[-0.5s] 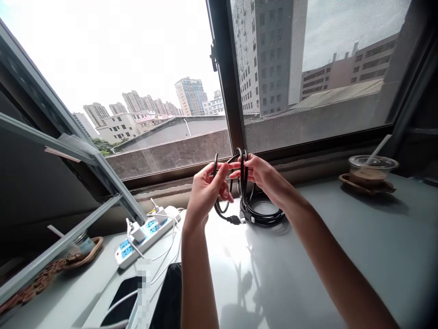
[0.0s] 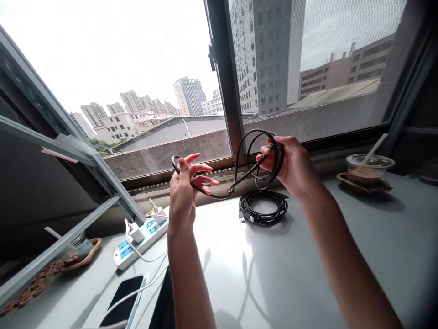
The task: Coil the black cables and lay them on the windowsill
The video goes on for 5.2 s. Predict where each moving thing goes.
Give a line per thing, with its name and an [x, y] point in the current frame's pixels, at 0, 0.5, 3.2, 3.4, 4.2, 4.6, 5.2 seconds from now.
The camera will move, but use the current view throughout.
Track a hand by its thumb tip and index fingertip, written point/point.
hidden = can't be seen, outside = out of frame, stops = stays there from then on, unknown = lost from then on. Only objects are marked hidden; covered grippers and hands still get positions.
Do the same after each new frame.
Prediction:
black cable: [245, 169] [236, 159] [232, 166] [234, 185] [226, 183] [224, 184] [241, 173]
left hand: [187, 153]/[201, 157] [143, 165]/[165, 166] [176, 159]/[176, 165] [153, 162]/[183, 177] [149, 170]/[193, 202] [108, 173]/[159, 204] [187, 162]/[206, 191]
right hand: [273, 138]/[270, 143] [299, 129]/[281, 135] unknown

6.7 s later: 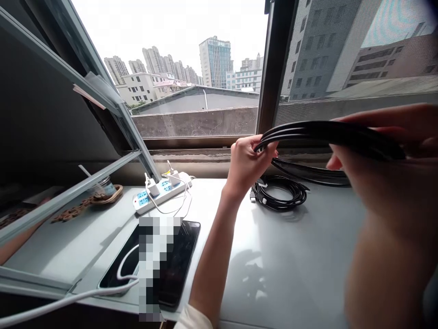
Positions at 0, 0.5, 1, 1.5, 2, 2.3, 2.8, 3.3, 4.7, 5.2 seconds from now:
black cable: [315, 149] [296, 126] [286, 127] [287, 150] [269, 139] [273, 132] [277, 123] [282, 116] [273, 160] [286, 156]
left hand: [283, 137]/[278, 159] [250, 112]/[247, 151] [259, 125]/[253, 150] [279, 141]/[265, 163] [250, 123]/[231, 152] [252, 122]/[234, 152] [239, 121]/[232, 153] [235, 124]/[231, 156] [292, 139]/[271, 159] [290, 138]/[269, 129]

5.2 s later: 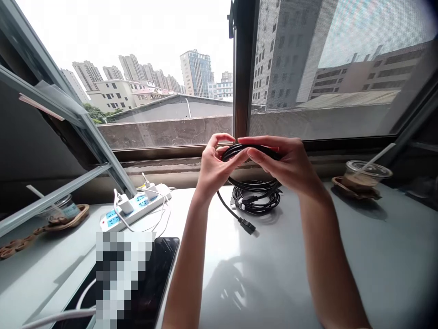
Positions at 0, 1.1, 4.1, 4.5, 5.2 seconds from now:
black cable: [250, 167] [247, 138] [249, 193] [249, 193] [255, 194]
left hand: [251, 151]/[235, 142] [232, 142]/[237, 147] [216, 185]/[218, 194] [218, 184]/[219, 191] [271, 196]/[255, 182]
right hand: [248, 155]/[239, 144] [273, 129]/[279, 110] [276, 175]/[270, 185] [272, 177]/[268, 184] [259, 184]/[267, 188]

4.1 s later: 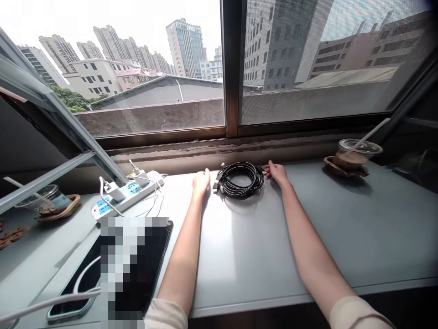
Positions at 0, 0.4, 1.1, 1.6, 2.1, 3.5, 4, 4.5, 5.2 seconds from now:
black cable: [242, 176] [242, 176] [246, 177] [244, 175] [240, 175] [242, 176] [233, 174] [231, 175] [234, 174]
left hand: [207, 170]/[210, 179] [209, 169]/[212, 176] [261, 178]/[247, 165] [262, 195]/[246, 167] [260, 189]/[255, 181] [265, 179]/[246, 163] [253, 180]/[244, 165] [257, 179]/[242, 164] [251, 180]/[241, 165]
right hand: [268, 158]/[262, 168] [263, 160]/[260, 168] [251, 167]/[258, 171] [256, 165]/[260, 170] [249, 161]/[258, 170] [251, 167]/[255, 175] [242, 173]/[247, 165] [248, 178]/[249, 174] [242, 174]/[251, 168]

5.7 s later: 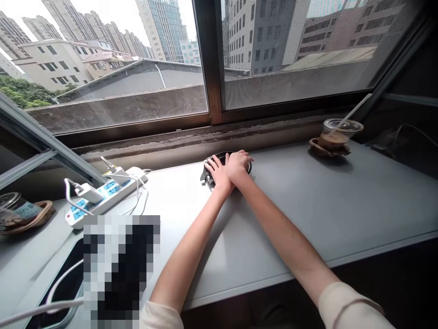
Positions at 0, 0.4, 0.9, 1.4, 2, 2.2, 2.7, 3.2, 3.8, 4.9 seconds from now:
right hand: [229, 160]/[237, 159] [237, 163]/[242, 158] [236, 166]/[240, 163] [247, 159]/[251, 160] [247, 161]/[248, 163] [249, 162]/[248, 162] [246, 161]/[250, 162] [246, 160]/[251, 163] [247, 160]/[251, 161] [230, 159]/[238, 160]

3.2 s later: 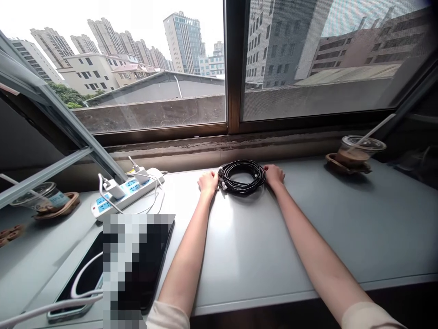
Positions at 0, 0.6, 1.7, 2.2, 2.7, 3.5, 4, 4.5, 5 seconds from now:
black cable: [242, 175] [242, 175] [243, 175] [208, 181] [192, 180] [147, 156] [177, 146] [179, 140] [200, 145]
coiled black cable with white tag: [242, 185] [242, 185] [243, 185] [208, 191] [193, 189] [189, 184] stops
left hand: [217, 172]/[216, 178] [216, 172]/[216, 179] [235, 154]/[234, 160] [203, 169]/[197, 177] [209, 179]/[197, 182] [147, 137]/[151, 142] [166, 100]/[179, 111] [100, 96]/[131, 113] [73, 87]/[100, 141]
right hand: [260, 169]/[265, 172] [261, 169]/[265, 170] [245, 166]/[253, 168] [222, 165]/[219, 177] [205, 180]/[199, 179] [213, 159]/[209, 162] [208, 128]/[194, 144] [309, 84]/[276, 111] [280, 88]/[255, 84]

